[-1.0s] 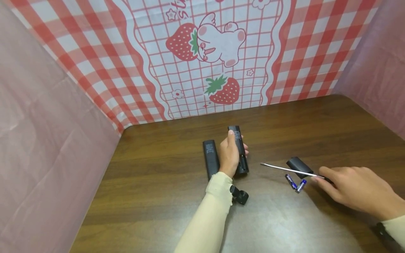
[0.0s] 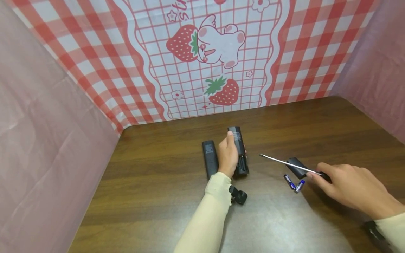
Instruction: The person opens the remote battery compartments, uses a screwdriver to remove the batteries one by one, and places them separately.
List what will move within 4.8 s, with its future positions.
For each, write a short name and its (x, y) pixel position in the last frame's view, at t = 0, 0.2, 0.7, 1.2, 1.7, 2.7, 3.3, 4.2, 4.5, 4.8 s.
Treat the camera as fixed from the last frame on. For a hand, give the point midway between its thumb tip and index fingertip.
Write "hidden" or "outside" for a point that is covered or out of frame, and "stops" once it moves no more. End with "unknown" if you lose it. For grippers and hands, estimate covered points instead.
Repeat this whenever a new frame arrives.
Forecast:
screwdriver with black and yellow handle: (318, 174) (319, 171) (323, 164) (328, 159) (331, 157) (330, 158) (330, 161) stops
black remote with empty battery compartment: (239, 151) (239, 151) (239, 151) (240, 151) (240, 151) (240, 151) (243, 151) (255, 157) (258, 159) (258, 160)
left hand: (238, 136) (238, 136) (236, 135) (237, 135) (237, 135) (237, 135) (239, 135) (253, 141) (255, 145) (256, 149)
right hand: (317, 178) (315, 174) (316, 163) (322, 159) (329, 157) (330, 159) (330, 163) stops

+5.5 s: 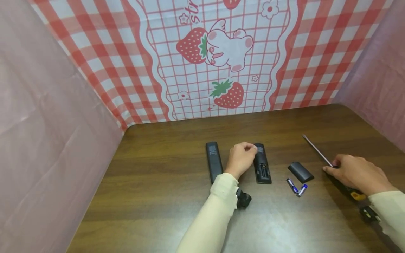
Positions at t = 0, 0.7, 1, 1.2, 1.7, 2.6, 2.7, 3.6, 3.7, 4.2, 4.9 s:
left hand: (259, 147) (247, 136) (243, 137) (235, 140) (219, 144) (215, 154) (215, 154) (219, 154) (219, 154) (217, 151) (223, 150)
right hand: (332, 169) (332, 165) (332, 159) (327, 155) (311, 156) (282, 159) (280, 160) (265, 167) (265, 167) (264, 169) (260, 167)

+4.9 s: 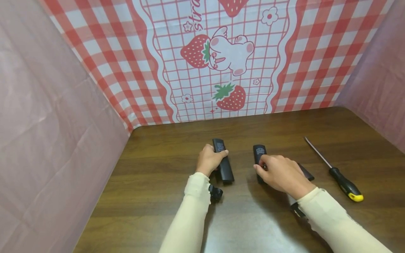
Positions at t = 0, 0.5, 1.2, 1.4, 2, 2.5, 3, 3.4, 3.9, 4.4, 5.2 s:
black remote with blue batteries inside: (223, 161) (229, 158) (231, 153) (230, 153) (229, 151) (225, 152) (225, 153) (223, 154) stops
black battery cover: (227, 175) (234, 171) (238, 167) (237, 166) (236, 165) (231, 167) (230, 168) (229, 169) stops
left hand: (225, 151) (231, 147) (231, 143) (231, 142) (229, 139) (229, 135) (228, 137) (227, 138) stops
right hand: (261, 167) (257, 165) (246, 158) (241, 155) (236, 153) (230, 154) (229, 154) (228, 154) (227, 157) (225, 155) (223, 157)

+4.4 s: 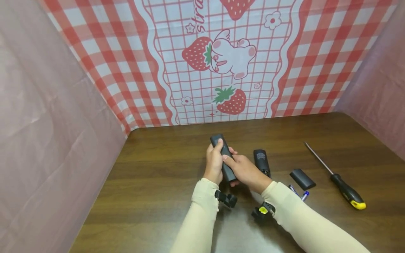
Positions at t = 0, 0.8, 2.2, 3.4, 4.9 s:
black remote with blue batteries inside: (224, 158) (223, 158) (223, 160) (224, 160) (216, 153)
left hand: (226, 140) (225, 141) (224, 142) (225, 142) (212, 140)

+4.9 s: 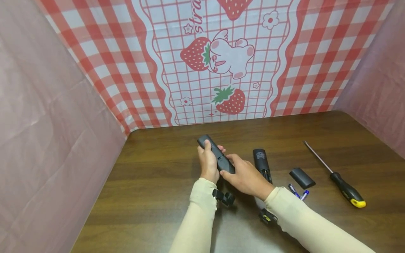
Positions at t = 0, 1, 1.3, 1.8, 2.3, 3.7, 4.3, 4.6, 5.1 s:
black battery cover: (226, 166) (226, 165) (227, 165) (232, 164) (235, 167) (244, 175) (246, 180) (246, 181) (248, 185)
right hand: (228, 162) (228, 165) (230, 165) (234, 163) (236, 164) (244, 172) (247, 178) (248, 181) (249, 185)

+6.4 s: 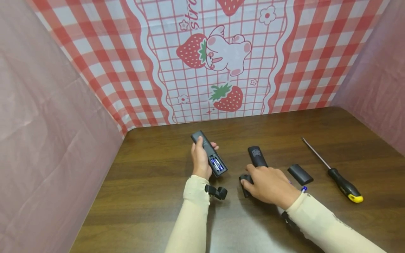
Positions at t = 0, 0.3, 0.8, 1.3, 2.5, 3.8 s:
right hand: (247, 175) (250, 172) (260, 167) (273, 164) (318, 160) unknown

